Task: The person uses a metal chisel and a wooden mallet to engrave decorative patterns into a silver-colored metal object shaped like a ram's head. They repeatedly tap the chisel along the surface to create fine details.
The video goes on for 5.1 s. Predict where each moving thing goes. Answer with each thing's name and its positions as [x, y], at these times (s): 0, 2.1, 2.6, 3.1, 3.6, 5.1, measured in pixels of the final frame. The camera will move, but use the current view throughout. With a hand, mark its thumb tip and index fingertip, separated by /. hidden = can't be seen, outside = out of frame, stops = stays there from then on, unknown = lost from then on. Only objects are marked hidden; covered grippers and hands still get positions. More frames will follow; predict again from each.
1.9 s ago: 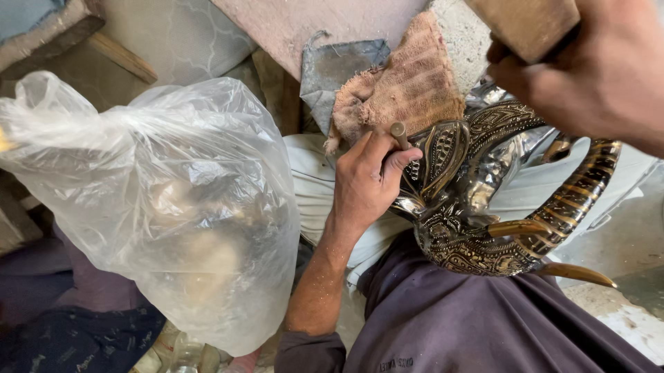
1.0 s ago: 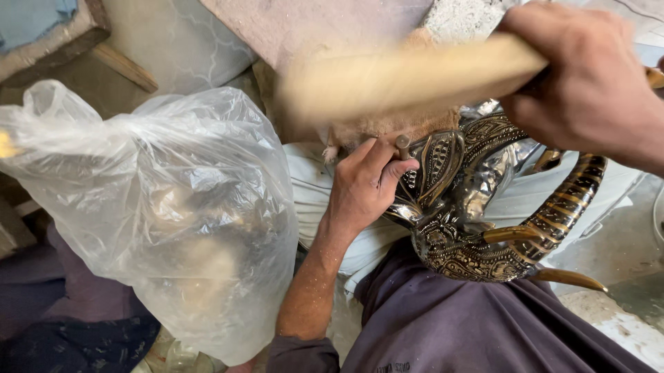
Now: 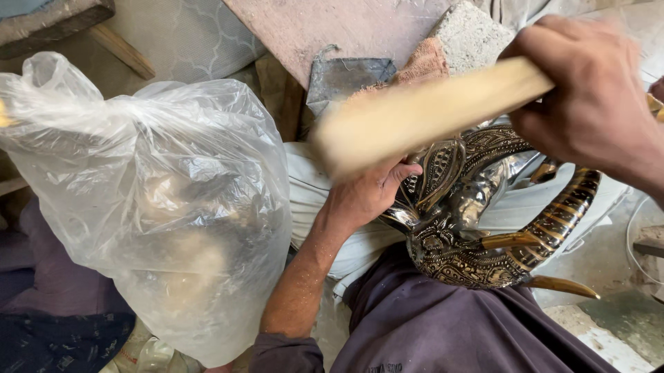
wooden block mallet: [441, 109] [542, 40] [552, 43] [552, 42] [558, 47] [551, 55]
metal chisel: hidden hidden [340, 207] [404, 39] [449, 55] [351, 161]
right hand: [515, 103]/[514, 74] [517, 98]/[526, 68] [518, 95]/[531, 67] [521, 95]/[535, 58] [523, 93]/[535, 59] [513, 91]/[526, 67]

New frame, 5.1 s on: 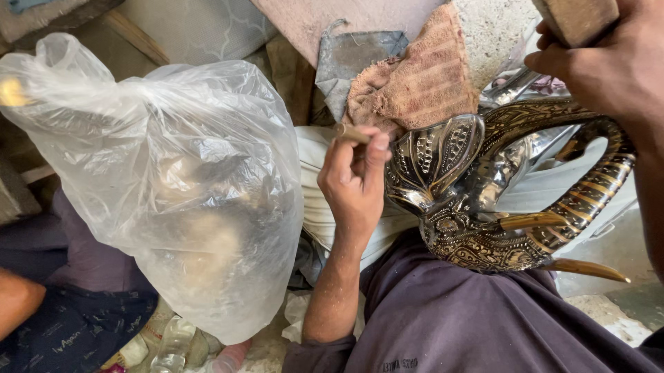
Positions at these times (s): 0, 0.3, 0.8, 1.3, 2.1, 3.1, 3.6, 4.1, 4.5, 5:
wooden block mallet: [579, 18] [583, 21] [483, 36] [461, 100] [453, 106] [419, 88] [436, 115] [443, 115] [431, 78] [436, 92]
metal chisel: [359, 137] [399, 143] [426, 138] [423, 148] [423, 150] [420, 145] [426, 151] stops
left hand: [386, 139]/[378, 131] [419, 152]/[402, 131] [438, 153]/[426, 125] [434, 158]/[424, 140] [436, 157]/[421, 141] [437, 157]/[423, 141] [442, 161]/[429, 143] [447, 160]/[432, 143] [444, 160]/[427, 147] [442, 164]/[427, 149]
right hand: [534, 61]/[550, 34] [536, 58]/[554, 36] [523, 65]/[530, 14] [544, 76]/[542, 48] [554, 80]/[553, 51] [530, 86]/[537, 67] [533, 96]/[534, 68] [539, 92]/[534, 59] [540, 84]/[543, 57] [539, 86]/[547, 58]

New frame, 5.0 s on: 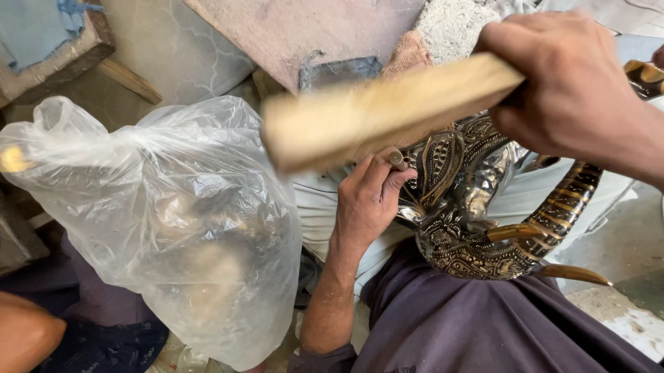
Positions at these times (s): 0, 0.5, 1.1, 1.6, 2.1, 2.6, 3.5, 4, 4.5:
wooden block mallet: [399, 109] [403, 119] [392, 73] [533, 156] outside outside [517, 101] [549, 65] [505, 99]
metal chisel: [398, 162] [397, 161] [396, 159] [312, 214] [330, 213] [350, 169] [398, 140] [396, 148] [395, 148]
left hand: [415, 175]/[400, 162] [413, 174]/[399, 159] [412, 171]/[398, 154] [335, 209]/[319, 207] [353, 215]/[336, 203] [373, 176]/[356, 162] [411, 161]/[396, 133] [408, 165]/[392, 145] [408, 163]/[393, 137]
right hand: [493, 94]/[494, 70] [497, 84]/[507, 73] [489, 97]/[502, 82] [592, 147]/[603, 137] [638, 189]/[651, 174] [647, 180]/outside [621, 123]/[595, 92] [635, 113]/[626, 61] [629, 104]/[602, 73]

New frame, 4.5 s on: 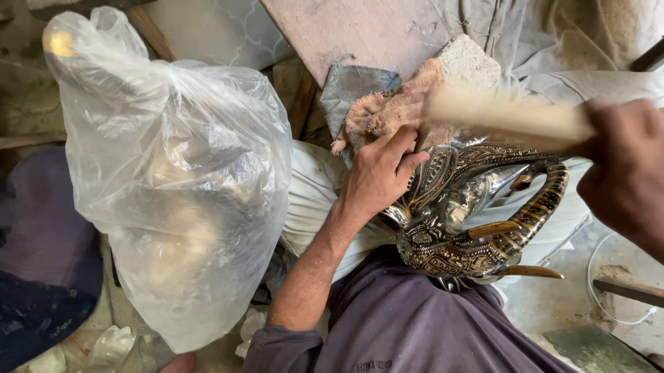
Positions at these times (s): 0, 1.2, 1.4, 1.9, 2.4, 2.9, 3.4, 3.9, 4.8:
wooden block mallet: [519, 118] [506, 123] [508, 127] [512, 119] [557, 94] [524, 129] [531, 134] [545, 121] [478, 155]
metal chisel: [420, 140] [416, 151] [418, 152] [420, 145] [420, 159] [422, 156] [411, 170] [414, 168] hidden
left hand: [428, 156]/[422, 130] [427, 161]/[416, 143] [427, 162]/[417, 141] [427, 159]/[414, 145] [425, 174]/[419, 150] [427, 170]/[422, 150] [421, 180]/[411, 163] [422, 179]/[415, 158] [413, 183]/[406, 168]
right hand: [607, 137]/[596, 106] [587, 125]/[569, 83] [589, 122]/[566, 85] [594, 126]/[557, 96] [594, 132]/[566, 104] [585, 133]/[564, 115] [608, 133]/[576, 99] [572, 148]/[550, 120] [559, 151]/[536, 126]

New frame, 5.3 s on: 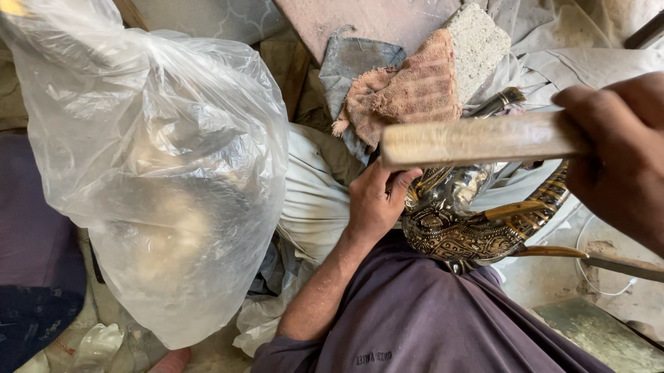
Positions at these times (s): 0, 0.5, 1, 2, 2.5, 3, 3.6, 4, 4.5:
wooden block mallet: [493, 139] [529, 132] [500, 39] [459, 105] [450, 115] [456, 123] [506, 42] [460, 77] [484, 45]
metal chisel: hidden [368, 154] [427, 148] [420, 149] [426, 148] [426, 151] [426, 133] stops
left hand: [416, 173]/[406, 160] [394, 161]/[383, 155] [430, 164]/[427, 138] [434, 163]/[422, 148] [438, 161]/[428, 146] [434, 155]/[428, 139] [435, 151]/[425, 132] [435, 152]/[428, 130] [431, 153]/[424, 134]
right hand: [574, 135]/[563, 105] [574, 136]/[590, 102] [527, 127]/[556, 88] [529, 113]/[537, 81] [525, 110]/[526, 93] [529, 117]/[530, 94] [512, 105]/[515, 87] [524, 97]/[522, 71] [519, 106]/[518, 79]

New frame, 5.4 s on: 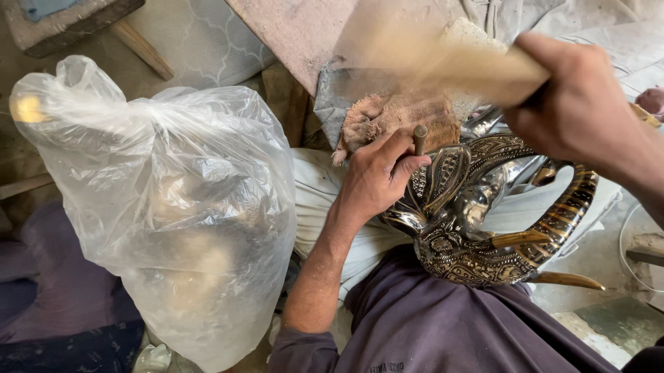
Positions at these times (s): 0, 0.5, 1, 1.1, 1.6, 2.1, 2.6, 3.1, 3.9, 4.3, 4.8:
wooden block mallet: [456, 60] [549, 84] [637, 233] [650, 256] outside [616, 124] [611, 119] [594, 132] [610, 144] [597, 150] [615, 127]
metal chisel: [419, 142] [353, 162] [358, 177] [372, 171] [465, 145] [476, 140] [470, 150] [473, 148] [467, 159] stops
left hand: [427, 161]/[419, 140] [383, 168]/[374, 160] [379, 183]/[365, 171] [393, 179]/[379, 165] [473, 163]/[471, 135] [477, 161]/[485, 124] [480, 165]/[473, 144] [478, 167]/[474, 146] [476, 174]/[468, 157] [474, 174]/[463, 159] [477, 172]/[472, 150]
right hand: [517, 94]/[516, 71] [589, 131]/[602, 110] [623, 214]/[634, 205] [624, 212]/[636, 204] [636, 194]/[635, 194] outside outside outside outside outside outside

